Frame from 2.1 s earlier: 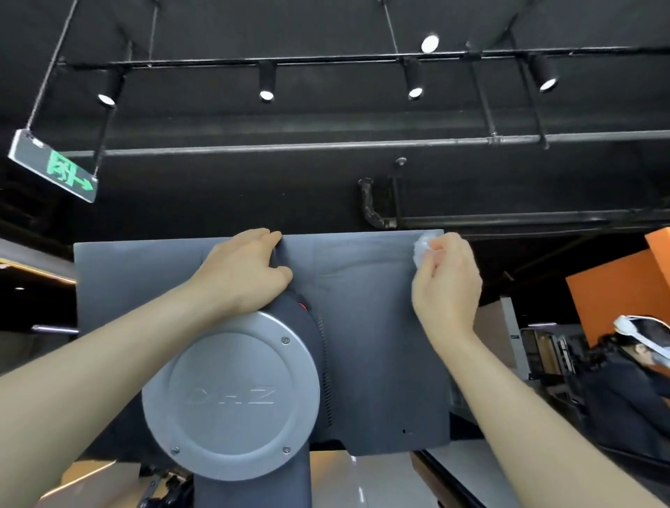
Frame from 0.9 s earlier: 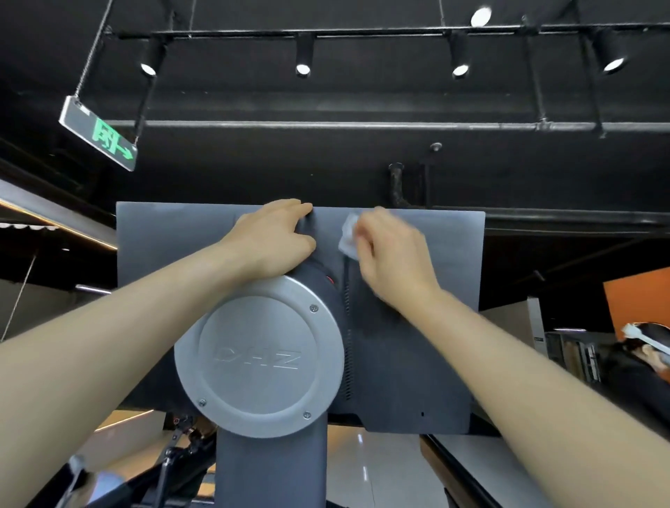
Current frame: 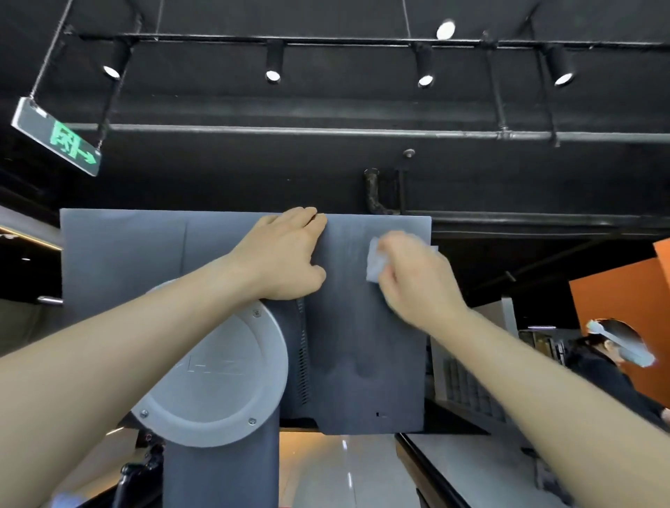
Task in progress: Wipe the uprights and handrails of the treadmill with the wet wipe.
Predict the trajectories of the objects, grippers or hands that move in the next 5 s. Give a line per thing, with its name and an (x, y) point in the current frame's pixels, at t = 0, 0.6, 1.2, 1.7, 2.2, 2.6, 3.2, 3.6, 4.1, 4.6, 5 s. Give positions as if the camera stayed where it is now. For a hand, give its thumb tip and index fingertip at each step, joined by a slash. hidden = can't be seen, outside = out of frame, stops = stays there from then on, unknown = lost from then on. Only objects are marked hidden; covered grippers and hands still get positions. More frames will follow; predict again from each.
white wet wipe: (377, 260) (407, 224) (406, 275) (402, 349) (384, 335) (365, 406) (356, 313) (325, 385) (308, 384) (286, 435) (278, 463)
left hand: (312, 265)/(309, 243) (319, 264)/(321, 223) (337, 298)/(333, 288) (352, 432)/(348, 444) (340, 431)/(340, 437) (328, 430)/(331, 433) (312, 431)/(325, 427) (304, 427)/(323, 425) (245, 456)/(258, 464) (224, 471)/(181, 482) (209, 477)/(183, 477)
right hand: (396, 269)/(390, 265) (427, 220)/(425, 226) (425, 273)/(422, 274) (416, 348)/(413, 351) (402, 335)/(402, 337) (398, 417)/(386, 413) (372, 317)/(372, 311) (357, 384)/(344, 383) (334, 382)/(319, 376) (291, 422)/(282, 431) (289, 458)/(274, 485)

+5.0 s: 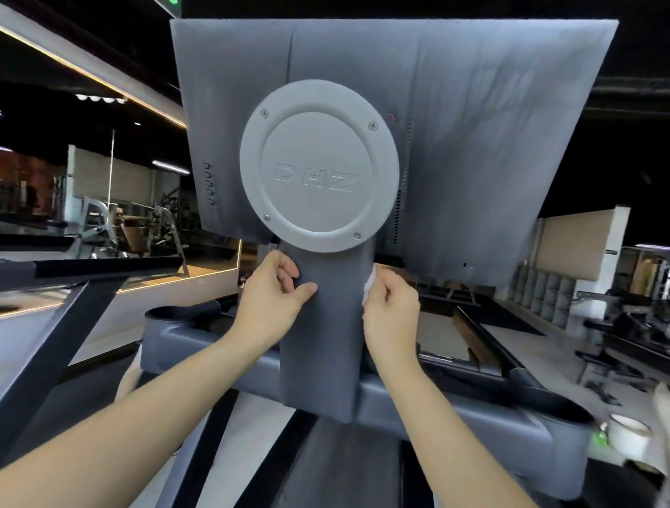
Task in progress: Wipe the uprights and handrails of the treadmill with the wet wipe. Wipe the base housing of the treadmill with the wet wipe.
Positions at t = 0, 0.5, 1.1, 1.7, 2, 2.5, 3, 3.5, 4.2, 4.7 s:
white wet wipe: (370, 284) (359, 436) outside outside outside outside outside outside outside outside
left hand: (314, 283)/(295, 278) (318, 336)/(313, 325) (285, 503)/(287, 491) outside outside outside outside outside outside outside
right hand: (378, 284)/(367, 297) (367, 423)/(353, 434) (290, 482)/(283, 483) outside outside outside outside outside outside outside

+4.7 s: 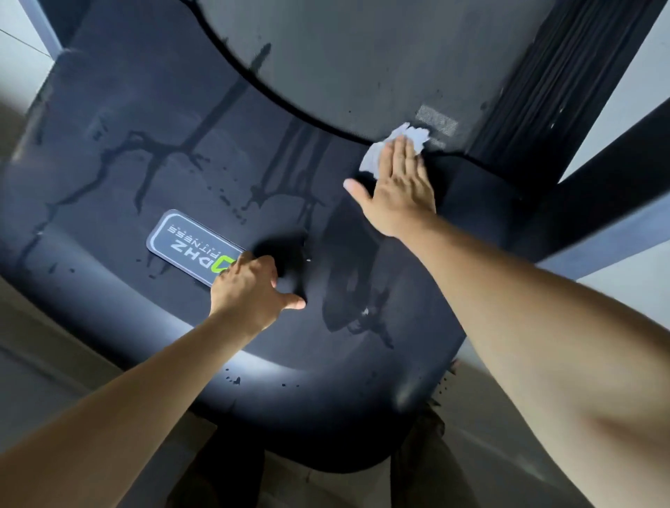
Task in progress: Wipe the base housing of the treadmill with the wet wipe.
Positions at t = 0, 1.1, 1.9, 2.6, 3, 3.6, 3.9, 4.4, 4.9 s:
white wet wipe: (394, 150) (319, 132) (361, 288) (438, 264) (482, 207) (506, 197) (457, 268) (363, 357) (326, 319)
left hand: (304, 298)/(272, 284) (229, 309)/(197, 307) (319, 303)/(295, 287) (331, 314)/(311, 294) (328, 314)/(305, 295) (327, 317)/(304, 296) (330, 316)/(306, 296) (314, 325)/(291, 343) (300, 360)/(285, 381)
right hand: (348, 184)/(396, 148) (294, 182)/(322, 136) (338, 346)/(362, 286) (389, 300)/(436, 267) (423, 225)/(478, 218) (442, 210)/(504, 206) (396, 290)/(454, 272) (360, 416)/(360, 354) (324, 389)/(327, 319)

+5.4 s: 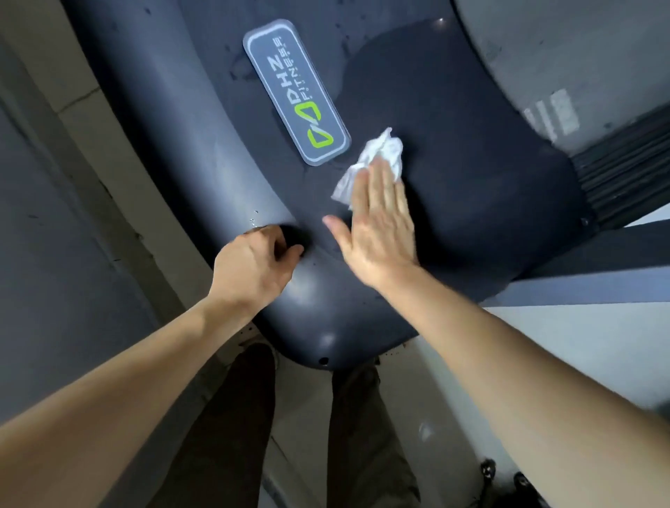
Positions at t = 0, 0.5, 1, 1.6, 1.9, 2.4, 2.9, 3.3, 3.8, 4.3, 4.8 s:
white wet wipe: (371, 166) (330, 216) (321, 163) (277, 103) (368, 77) (327, 251) (339, 251) (422, 217) (489, 237) (469, 269) (413, 311)
left hand: (298, 243)/(279, 257) (295, 245)/(276, 258) (290, 247)/(253, 241) (289, 246)/(253, 238) (279, 252)/(252, 241) (264, 261)/(239, 248) (283, 264)/(260, 259) (318, 288)/(304, 285) (325, 290)/(319, 283) (339, 293)/(332, 288) (352, 299)/(348, 297)
right hand: (331, 212)/(368, 174) (336, 191)/(332, 196) (336, 141)/(337, 149) (282, 129)/(280, 99) (375, 72)/(383, 52) (338, 273)/(329, 267) (343, 257)/(345, 261) (424, 228)/(416, 219) (507, 234)/(507, 234) (487, 268)/(483, 261) (428, 305)/(431, 311)

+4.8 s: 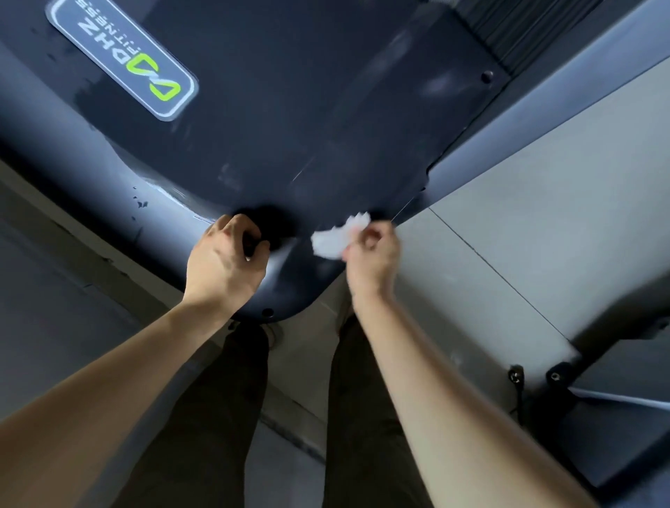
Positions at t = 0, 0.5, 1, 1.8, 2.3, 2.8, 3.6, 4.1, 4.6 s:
white wet wipe: (339, 238) (372, 231) (296, 295) (295, 213) (220, 310) (269, 325) (154, 248) (220, 256) (212, 227)
left hand: (262, 243)/(255, 242) (267, 249)/(261, 248) (260, 303)/(260, 303) (240, 318)/(244, 310) (218, 327)/(241, 316) (202, 333)/(230, 315) (189, 305)/(184, 299) (230, 271)/(193, 262) (251, 247)/(182, 212)
right hand: (353, 227)/(357, 231) (385, 225)/(373, 231) (300, 286)/(305, 290) (293, 208)/(305, 201) (231, 309)/(217, 301) (290, 314)/(268, 321) (207, 270)/(157, 239) (228, 232)/(213, 210) (265, 205)/(266, 190)

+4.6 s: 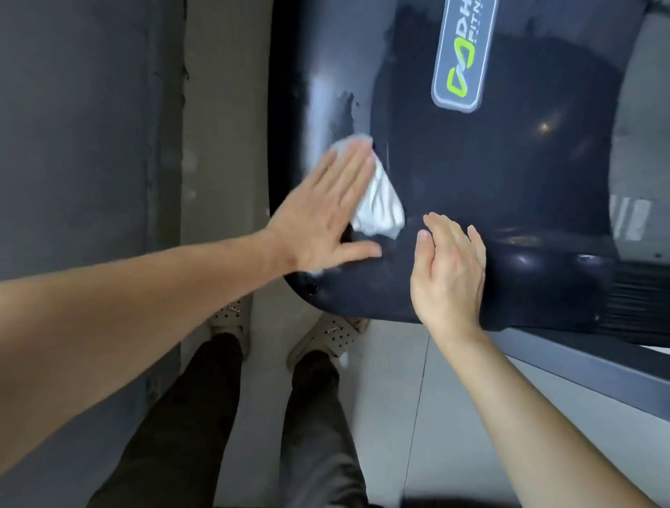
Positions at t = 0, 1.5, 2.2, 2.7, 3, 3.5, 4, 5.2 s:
white wet wipe: (372, 196) (339, 127) (382, 65) (412, 52) (342, 26) (286, 34) (277, 181) (269, 216)
left hand: (379, 243)/(364, 159) (359, 176)/(312, 104) (386, 114)/(360, 26) (420, 109)/(402, 18) (361, 48)/(303, 16) (280, 30)/(278, 54) (284, 189)/(299, 191) (269, 210)/(283, 216)
right hand: (432, 235)/(430, 220) (438, 253)/(455, 242) (414, 160)/(421, 154) (408, 159)/(423, 155) (406, 159)/(421, 157) (353, 89)/(368, 52) (343, 95)/(367, 56) (330, 91)/(364, 48)

